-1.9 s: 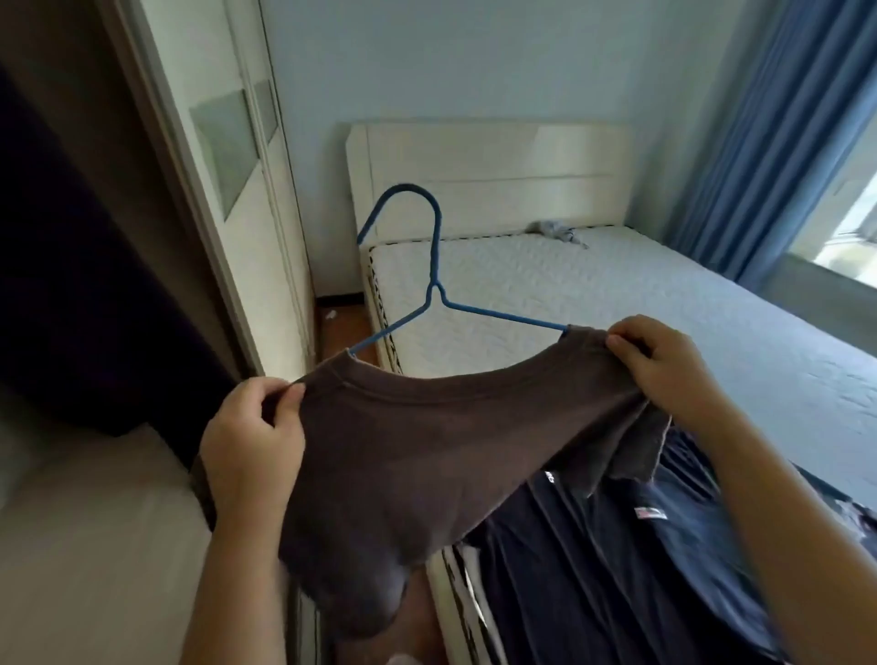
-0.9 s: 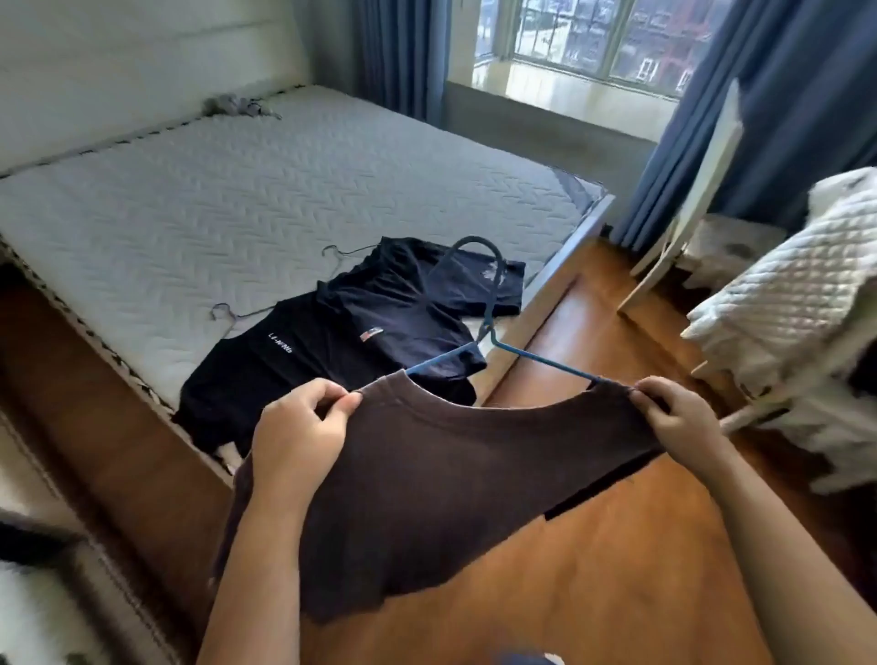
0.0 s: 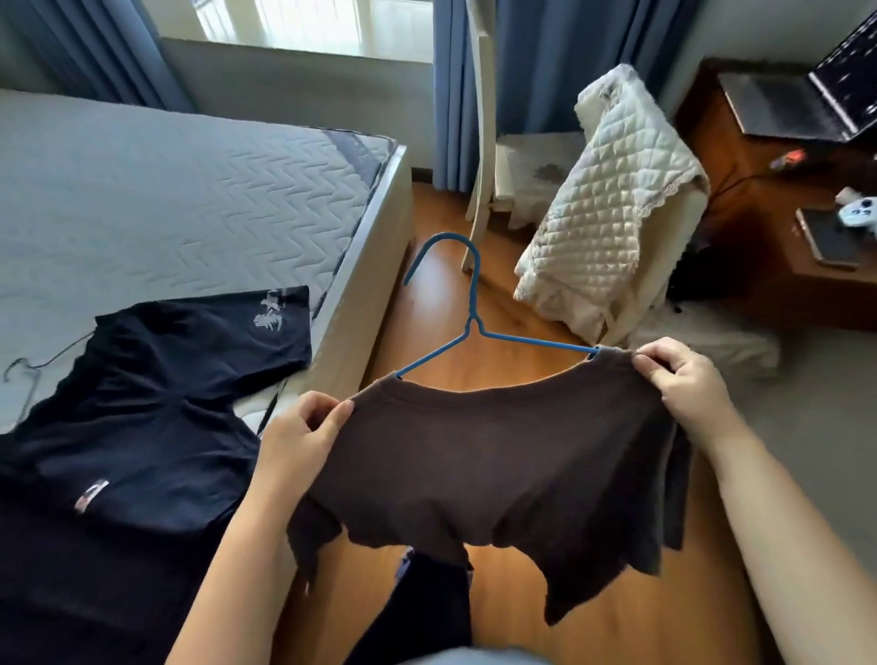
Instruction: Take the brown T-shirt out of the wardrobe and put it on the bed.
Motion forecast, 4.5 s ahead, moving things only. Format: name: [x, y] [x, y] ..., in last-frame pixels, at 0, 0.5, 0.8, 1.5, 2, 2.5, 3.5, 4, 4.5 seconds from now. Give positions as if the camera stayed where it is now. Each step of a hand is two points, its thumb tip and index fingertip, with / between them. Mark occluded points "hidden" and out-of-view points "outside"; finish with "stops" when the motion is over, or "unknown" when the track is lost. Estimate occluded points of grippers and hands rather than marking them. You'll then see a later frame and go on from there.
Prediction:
brown T-shirt on blue hanger: [500, 466] [425, 281] [382, 224] [300, 209] [281, 220] [246, 244] [250, 273] [254, 262] [254, 262]
left hand: [348, 402]/[349, 416] [300, 234]/[302, 247] [277, 184]/[281, 196] [192, 190]/[199, 201] [153, 206]/[160, 214] [100, 237]/[109, 245] [128, 281]/[129, 288] [182, 256]/[182, 255] [336, 259]/[334, 255]
right hand: [629, 358]/[626, 366] [497, 167]/[492, 168] [430, 112]/[429, 116] [285, 108]/[292, 111] [241, 130]/[247, 133] [189, 158]/[195, 163] [205, 202]/[205, 200] [256, 189]/[252, 190] [332, 173]/[332, 179]

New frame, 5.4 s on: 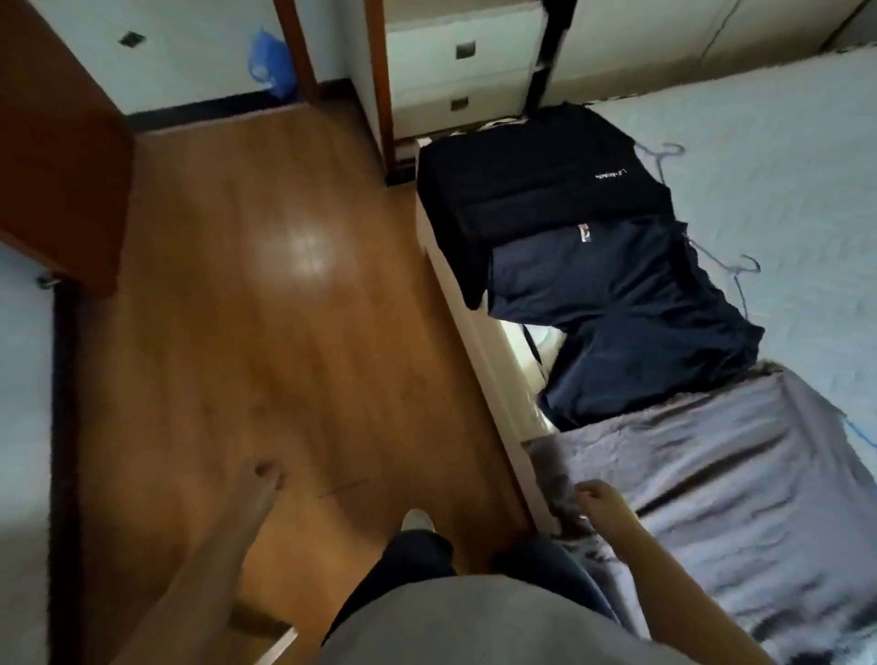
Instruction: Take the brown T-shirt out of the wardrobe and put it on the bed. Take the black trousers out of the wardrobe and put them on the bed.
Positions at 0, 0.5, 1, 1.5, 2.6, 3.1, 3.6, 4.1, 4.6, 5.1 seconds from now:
black trousers on blue hanger: [556, 21] [556, 21] [556, 21] [556, 21] [556, 21] [556, 21] outside outside outside outside
left hand: [278, 463]/[285, 471] [263, 388]/[271, 396] [245, 203]/[250, 212] [255, 63]/[259, 74] outside outside outside outside outside outside
right hand: [575, 496]/[568, 501] [538, 351]/[532, 353] [443, 185]/[438, 187] [437, 86]/[433, 86] outside outside outside outside outside outside

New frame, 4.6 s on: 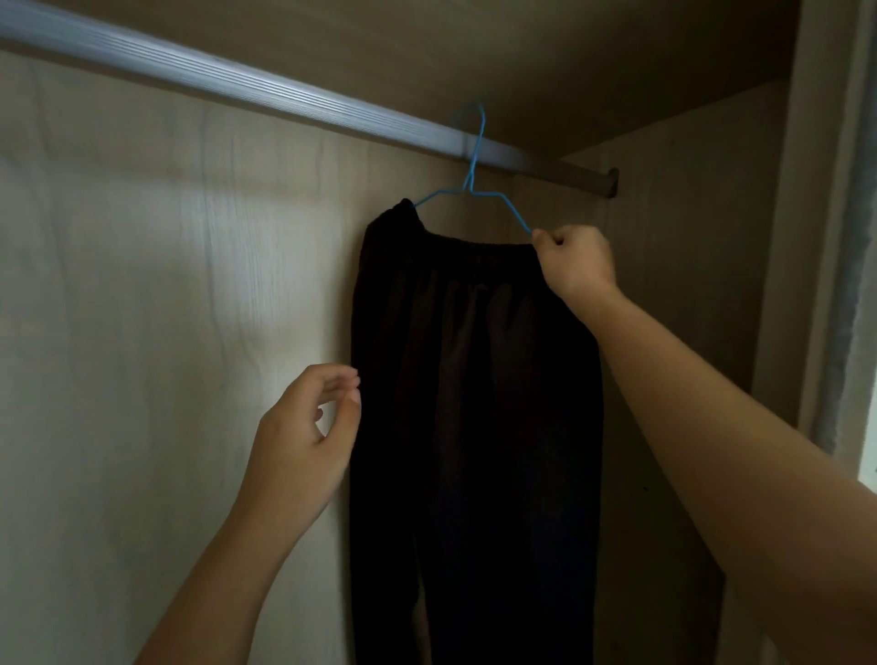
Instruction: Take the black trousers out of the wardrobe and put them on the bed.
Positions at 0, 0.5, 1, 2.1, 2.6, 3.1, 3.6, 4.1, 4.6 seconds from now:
black trousers on blue hanger: [477, 446] [419, 484] outside hidden hidden hidden hidden hidden hidden
left hand: [355, 386]/[365, 373] [281, 391]/[279, 358] [182, 517]/[138, 495] unknown
right hand: [538, 225]/[536, 253] [501, 300]/[533, 341] [510, 475]/[556, 526] unknown

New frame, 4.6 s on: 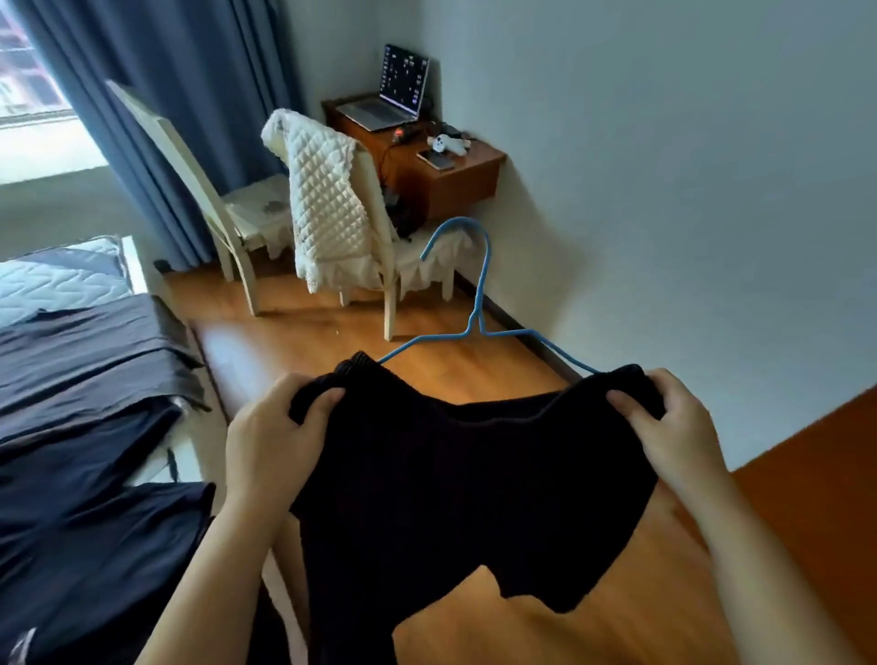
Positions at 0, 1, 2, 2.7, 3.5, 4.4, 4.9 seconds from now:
black trousers on blue hanger: [459, 500] [245, 298] [117, 218] [30, 198] outside outside outside
left hand: [334, 384]/[323, 383] [116, 245]/[110, 240] [5, 150]/[6, 148] outside outside outside outside
right hand: [609, 386]/[618, 387] [265, 197]/[271, 195] [85, 105]/[86, 104] outside outside outside outside

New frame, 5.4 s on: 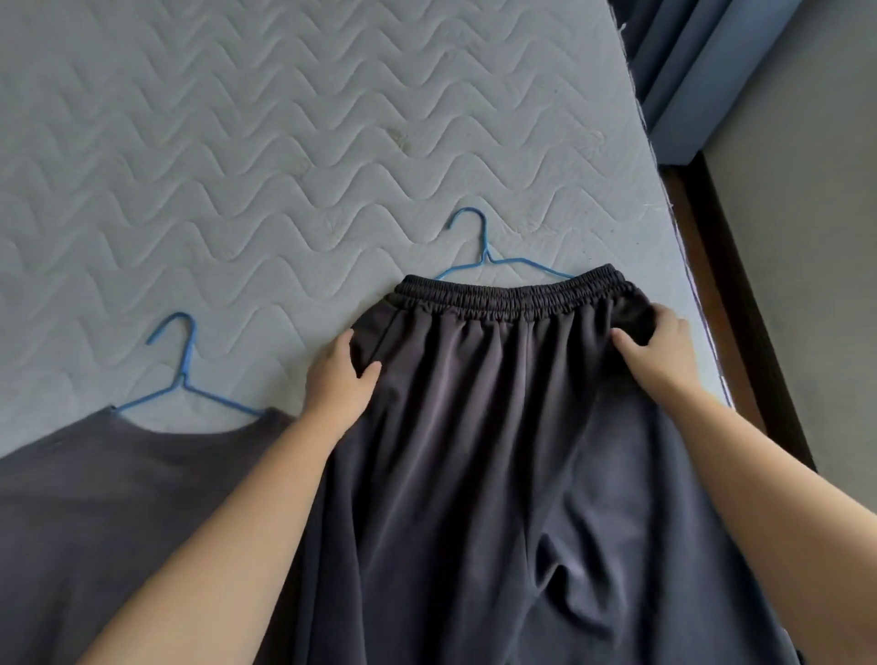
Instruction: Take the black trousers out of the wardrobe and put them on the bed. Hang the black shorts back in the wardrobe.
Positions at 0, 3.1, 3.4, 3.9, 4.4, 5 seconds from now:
black trousers on blue hanger: [514, 487] [521, 441] stops
right hand: [611, 332]/[642, 312] outside outside outside outside outside

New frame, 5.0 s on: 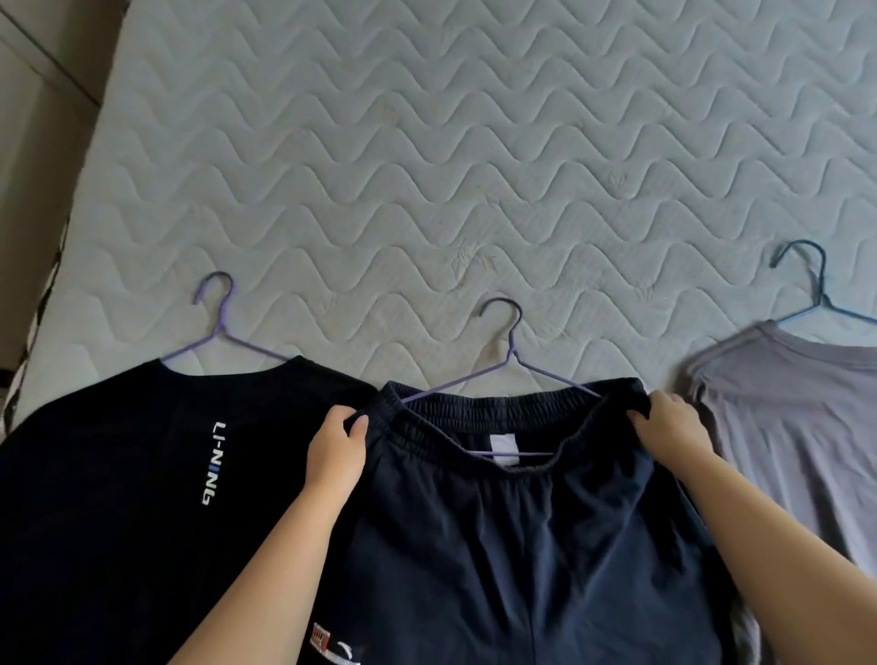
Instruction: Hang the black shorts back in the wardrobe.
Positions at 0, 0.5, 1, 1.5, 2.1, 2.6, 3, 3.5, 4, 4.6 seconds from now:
black shorts on purple hanger: [514, 548] [514, 642] outside outside outside hidden hidden hidden hidden hidden
left hand: [360, 410]/[357, 406] [239, 578]/[266, 594] outside unknown
right hand: [631, 412]/[651, 409] [659, 474]/[666, 458] outside outside unknown

